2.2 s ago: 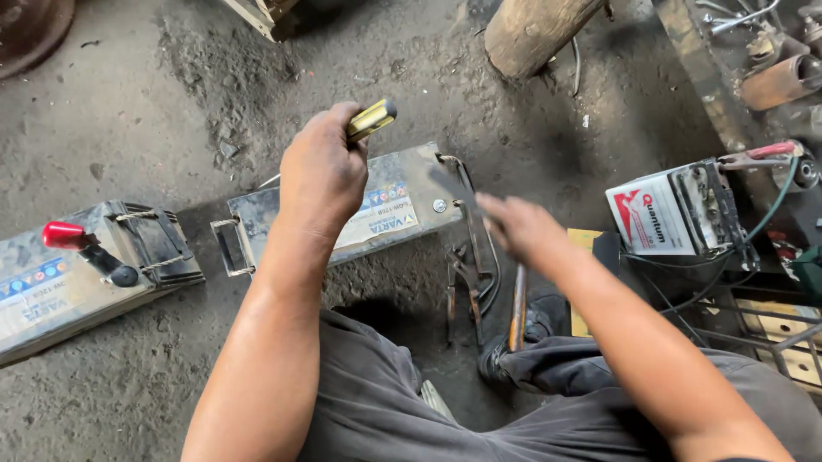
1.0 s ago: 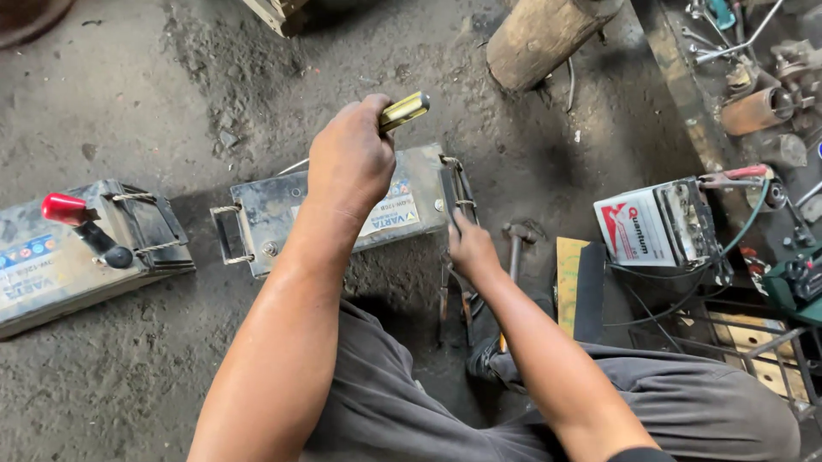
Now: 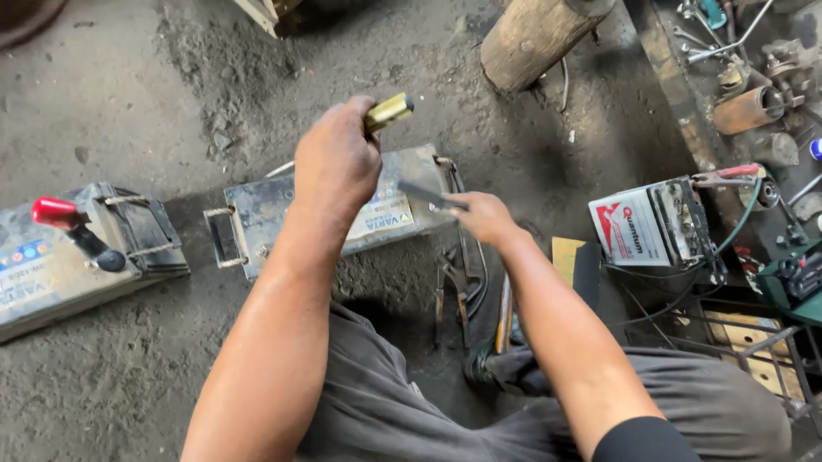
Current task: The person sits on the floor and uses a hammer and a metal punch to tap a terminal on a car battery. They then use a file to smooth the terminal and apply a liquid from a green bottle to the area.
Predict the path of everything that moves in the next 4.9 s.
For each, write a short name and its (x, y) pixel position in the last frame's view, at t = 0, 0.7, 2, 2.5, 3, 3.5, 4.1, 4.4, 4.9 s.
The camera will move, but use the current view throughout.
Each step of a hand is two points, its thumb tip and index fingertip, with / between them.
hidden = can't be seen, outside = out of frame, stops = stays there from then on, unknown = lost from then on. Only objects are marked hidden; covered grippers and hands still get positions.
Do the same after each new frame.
yellow-handled screwdriver: (387, 112) (391, 114) (383, 115) (380, 115) (377, 118) (375, 121) (368, 123) (377, 125) (388, 121)
dark wire brush: (434, 198) (429, 160) (442, 176) (439, 165) (454, 145) (462, 160) (445, 164) (435, 185) (420, 197)
right hand: (451, 209)/(444, 199) (445, 184)/(435, 160) (450, 209)/(450, 174) (440, 193)/(446, 170) (450, 171)/(457, 152) (461, 180)/(465, 167) (458, 194)/(454, 175) (433, 208)/(432, 191) (423, 225)/(423, 208)

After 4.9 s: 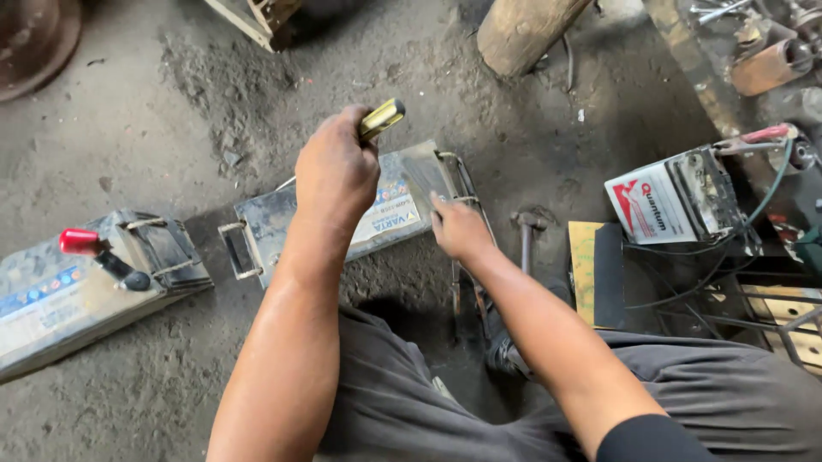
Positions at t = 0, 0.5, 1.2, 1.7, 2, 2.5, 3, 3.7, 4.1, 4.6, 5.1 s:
yellow-handled screwdriver: (380, 118) (381, 116) (369, 158) (386, 150) (355, 141) (335, 138) (358, 133) (322, 135) (335, 132) (359, 129) (374, 129)
dark wire brush: (426, 190) (436, 164) (488, 237) (419, 202) (482, 190) (462, 178) (458, 194) (496, 179) (467, 153) (466, 167) (475, 173)
left hand: (370, 136)/(372, 115) (366, 138)/(365, 116) (369, 169)/(369, 153) (379, 161)/(380, 142) (356, 152)/(354, 132) (337, 151)/(335, 131) (360, 147)/(355, 125) (327, 150)/(323, 129) (338, 145)/(334, 122) (362, 144)/(357, 117) (371, 145)/(366, 118)
right hand: (432, 217)/(431, 200) (430, 193)/(436, 175) (492, 239)/(497, 221) (439, 208)/(438, 196) (502, 194)/(502, 181) (478, 204)/(474, 182) (469, 224)/(468, 210) (516, 176)/(515, 172) (486, 151)/(485, 142) (486, 163)/(485, 156) (493, 174)/(493, 167)

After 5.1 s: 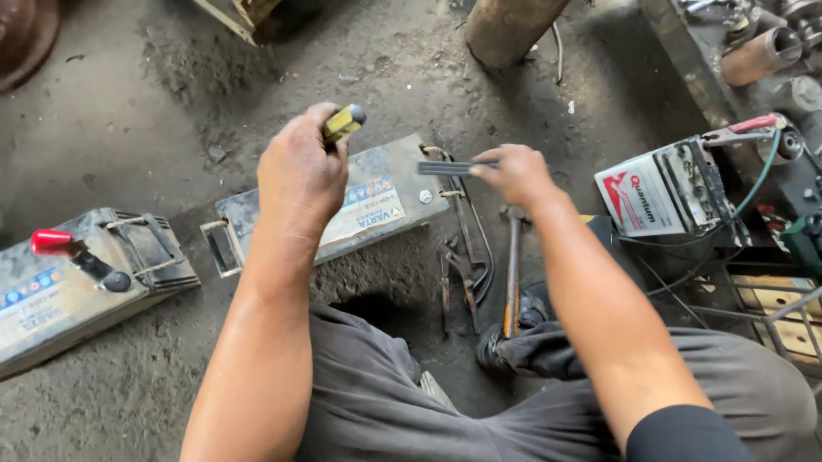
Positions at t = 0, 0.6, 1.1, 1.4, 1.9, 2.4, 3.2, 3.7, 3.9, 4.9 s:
yellow-handled screwdriver: (342, 123) (370, 136) (436, 192) (481, 268) (450, 291) (430, 290) stops
dark wire brush: (456, 168) (429, 302) (432, 299) (437, 310) stops
left hand: (342, 139)/(337, 112) (378, 160)/(373, 135) (435, 219)/(434, 193) (480, 283)/(476, 279) (464, 294)/(455, 290) (430, 231)/(426, 194) (404, 220)/(393, 187) (400, 216)/(387, 185) stops
right hand: (475, 169)/(475, 163) (445, 297)/(453, 300) (454, 286)/(454, 277) (607, 229)/(608, 203) (674, 261)/(667, 219) (567, 240)/(567, 208) (583, 249)/(578, 227) (585, 250)/(583, 222) stops

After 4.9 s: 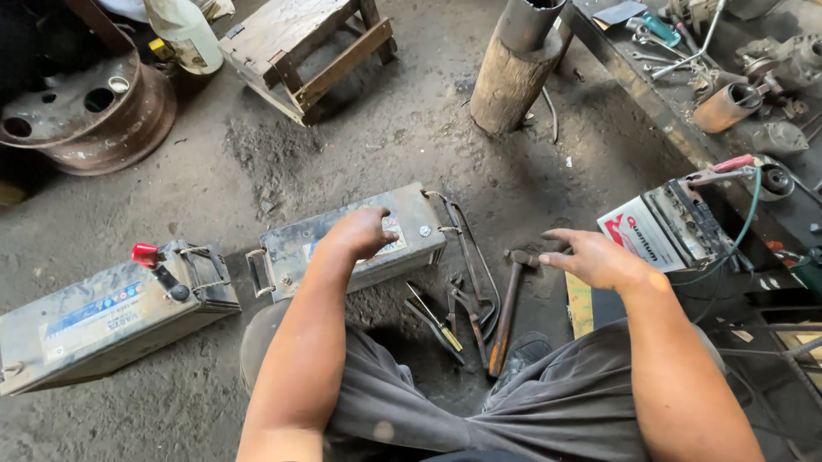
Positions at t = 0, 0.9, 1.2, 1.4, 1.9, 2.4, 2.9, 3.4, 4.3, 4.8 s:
long soldering iron with black handle: hidden hidden hidden hidden hidden hidden outside outside (575, 51) (552, 180)
left hand: (395, 234)/(388, 215) (393, 236)/(388, 211) (394, 239)/(384, 213) (392, 242)/(381, 216) (395, 239)/(384, 211) (393, 237)/(386, 213) (398, 244)/(388, 238) (411, 246)/(389, 243) (394, 259)/(389, 258) (397, 238)/(387, 218)
right hand: (548, 258)/(546, 238) (548, 259)/(551, 239) (548, 258)/(550, 237) (545, 260)/(548, 237) (550, 258)/(552, 235) (556, 254)/(567, 218) (627, 180)/(649, 150) outside outside (603, 220)/(623, 220)

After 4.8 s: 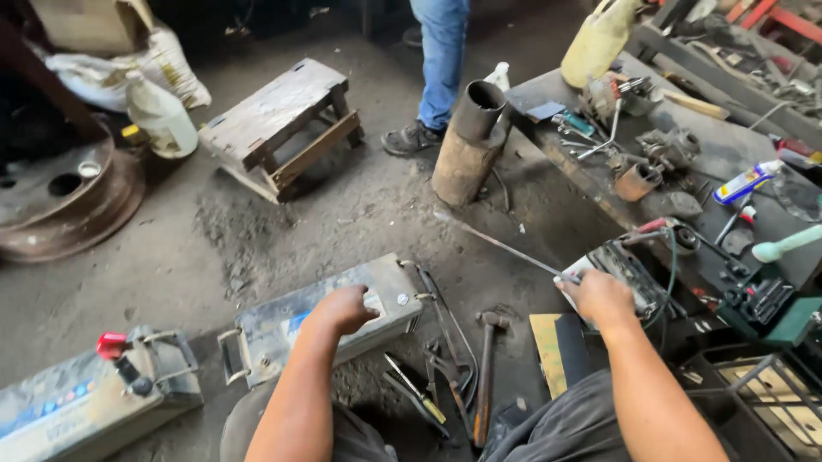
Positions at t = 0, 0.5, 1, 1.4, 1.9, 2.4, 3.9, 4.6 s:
long soldering iron with black handle: (516, 253) (520, 189) (531, 169) (581, 163) (676, 201) (679, 211) (650, 207) (634, 197)
left hand: (379, 311)/(367, 291) (369, 309)/(356, 289) (365, 284)/(353, 266) (374, 101)/(334, 67) (338, 67)/(305, 55) unknown
right hand: (561, 285)/(578, 285) (554, 254)/(561, 260) (558, 243)/(563, 252) (582, 244)/(578, 260) (607, 241)/(613, 250) (622, 246)/(630, 260) (646, 305)/(638, 297) (635, 280)/(626, 277)

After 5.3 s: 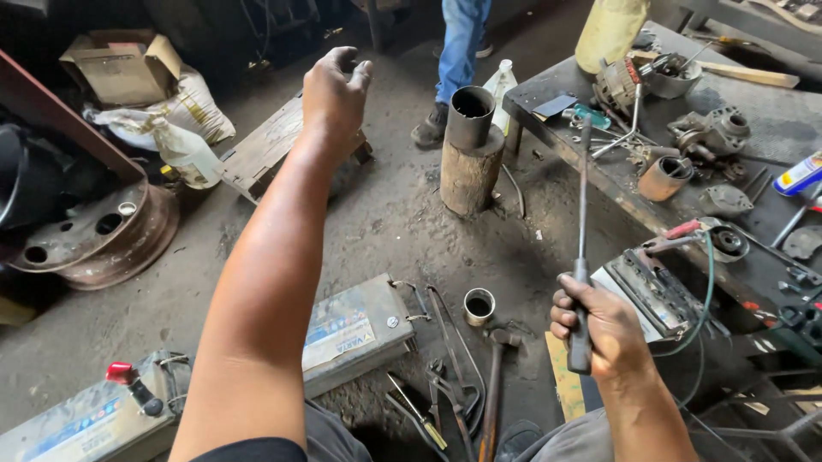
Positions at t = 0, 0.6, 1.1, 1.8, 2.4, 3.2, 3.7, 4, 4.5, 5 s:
long soldering iron with black handle: (582, 237) (612, 257) (731, 246) (559, 291) (523, 343) (480, 382) (455, 404) (449, 405) (449, 395) (462, 391)
thin silver solder stick: hidden (370, 82) (434, 227) (463, 289) (385, 262) (345, 312) (360, 310) (353, 310) stops
left hand: (368, 64)/(356, 52) (392, 77)/(387, 53) (421, 217)/(433, 221) (475, 286)/(468, 292) (394, 251)/(394, 253) (351, 303)/(356, 310) (362, 305)/(363, 314) (354, 303)/(359, 311) stops
right hand: (566, 280)/(572, 287) (592, 293)/(597, 296) (670, 281)/(675, 279) (600, 362)/(598, 342) (537, 361)/(547, 371) outside/(536, 428) outside/(500, 442) outside/(491, 441) outside/(491, 429) (515, 461)/(505, 418)

